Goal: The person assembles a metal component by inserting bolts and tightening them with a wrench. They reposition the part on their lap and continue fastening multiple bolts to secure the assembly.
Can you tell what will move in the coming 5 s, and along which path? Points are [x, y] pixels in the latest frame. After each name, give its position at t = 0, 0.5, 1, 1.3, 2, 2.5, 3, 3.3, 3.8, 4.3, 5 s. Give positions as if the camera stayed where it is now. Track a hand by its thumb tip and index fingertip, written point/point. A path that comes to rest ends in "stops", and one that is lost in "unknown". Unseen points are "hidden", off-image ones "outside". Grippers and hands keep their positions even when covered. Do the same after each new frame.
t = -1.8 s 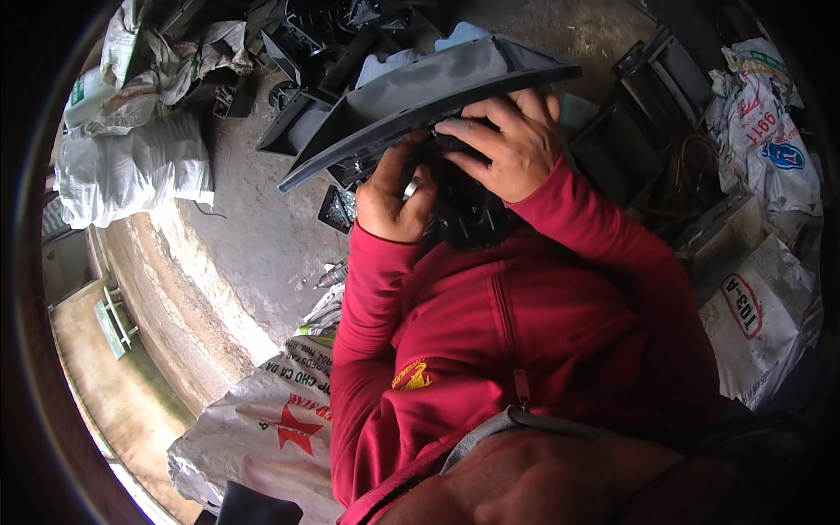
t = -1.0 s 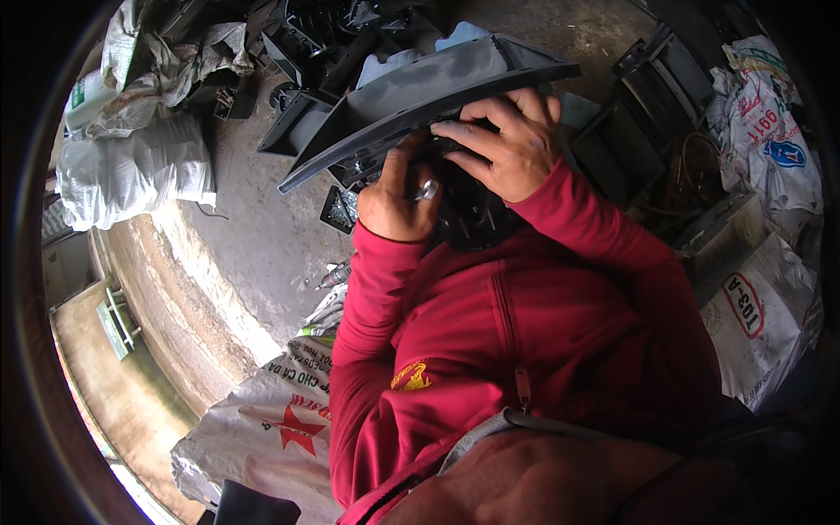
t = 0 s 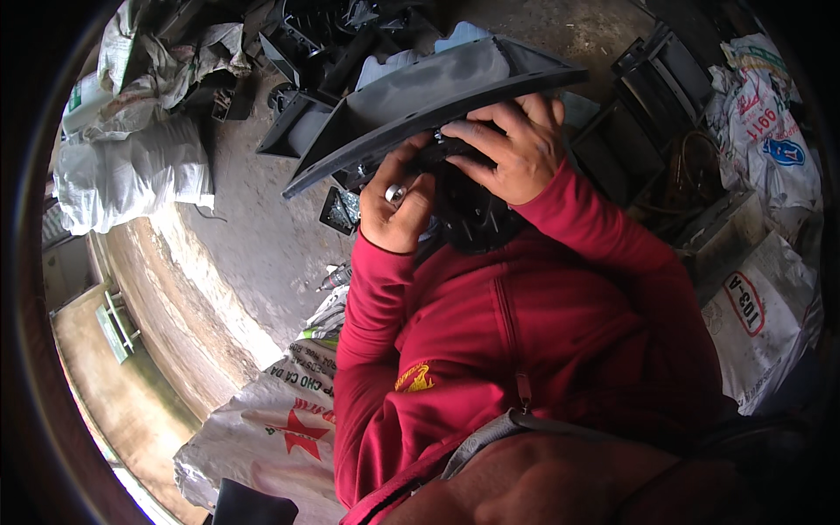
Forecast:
silver wrench: [396, 193] [395, 184] [413, 183] [390, 186] [412, 190] [425, 196] [429, 197] [434, 194] [430, 189] [415, 212] [441, 207]
left hand: [424, 184]/[423, 143] [425, 175]/[427, 139] [432, 174]/[426, 134] [426, 187]/[433, 148] [419, 172]/[401, 140] [441, 186]/[422, 140] [451, 189]/[432, 135] [452, 189]/[437, 136] [448, 183]/[433, 131] [449, 204]/[428, 141] [451, 195]/[425, 134]

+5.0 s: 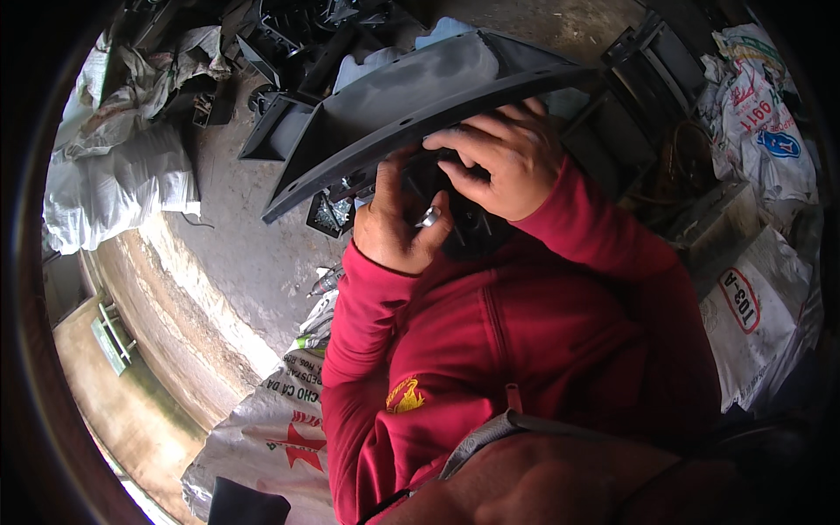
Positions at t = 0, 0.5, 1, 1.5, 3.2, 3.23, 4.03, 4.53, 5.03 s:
left hand: [438, 205]/[409, 142] [436, 198]/[406, 138] [430, 195]/[407, 137] [427, 193]/[412, 137] [423, 197]/[405, 146] [424, 196]/[405, 146] [421, 184]/[417, 138] [411, 189]/[415, 137] [424, 184]/[419, 138]

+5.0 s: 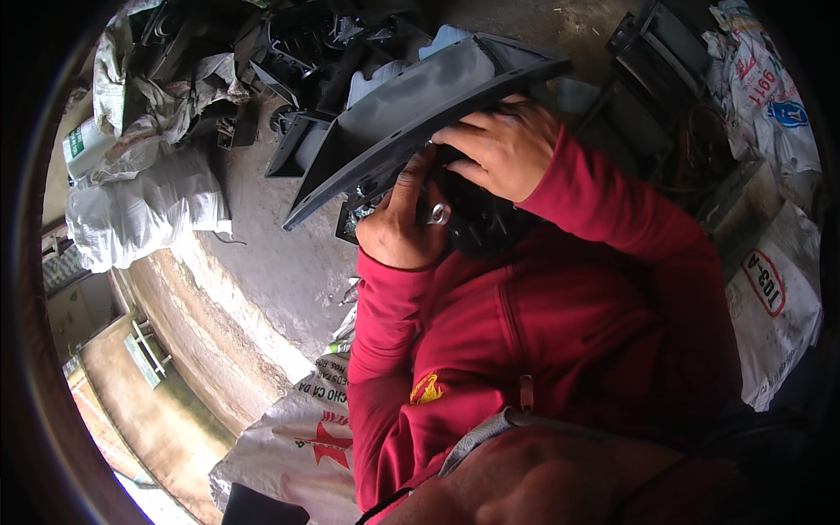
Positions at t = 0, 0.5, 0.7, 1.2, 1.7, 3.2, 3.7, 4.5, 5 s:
dark gray curved metal assembly: [423, 119] [424, 117] [424, 116] [425, 117] [416, 121] [415, 102] stops
silver wrench: [437, 215] [431, 207] [436, 199] [440, 189] [438, 184] [403, 157] [412, 134] [385, 174] [401, 173]
left hand: [434, 185]/[423, 142] [428, 193]/[414, 142] [438, 184]/[417, 138] [439, 187]/[423, 139] [435, 169]/[417, 132] [404, 154]/[396, 130] [413, 136]/[391, 117] [399, 158]/[384, 141] [408, 157]/[404, 138]
right hand: [455, 159]/[446, 134] [459, 158]/[444, 131] [457, 160]/[439, 131] [457, 155]/[446, 126] [453, 147]/[442, 122] [467, 125]/[444, 101] [451, 135]/[445, 126] [447, 146]/[437, 136] [457, 136]/[439, 121]

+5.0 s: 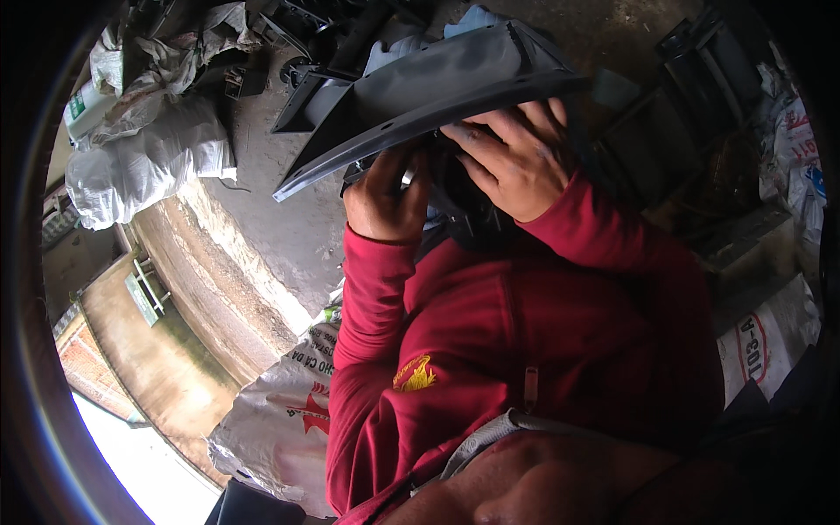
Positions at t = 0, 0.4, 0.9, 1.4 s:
silver wrench: [407, 177] [409, 174] [399, 195] [417, 204]
left hand: [416, 160]/[414, 138] [432, 167]/[433, 130] [429, 189]/[428, 134] [438, 192]/[427, 137]

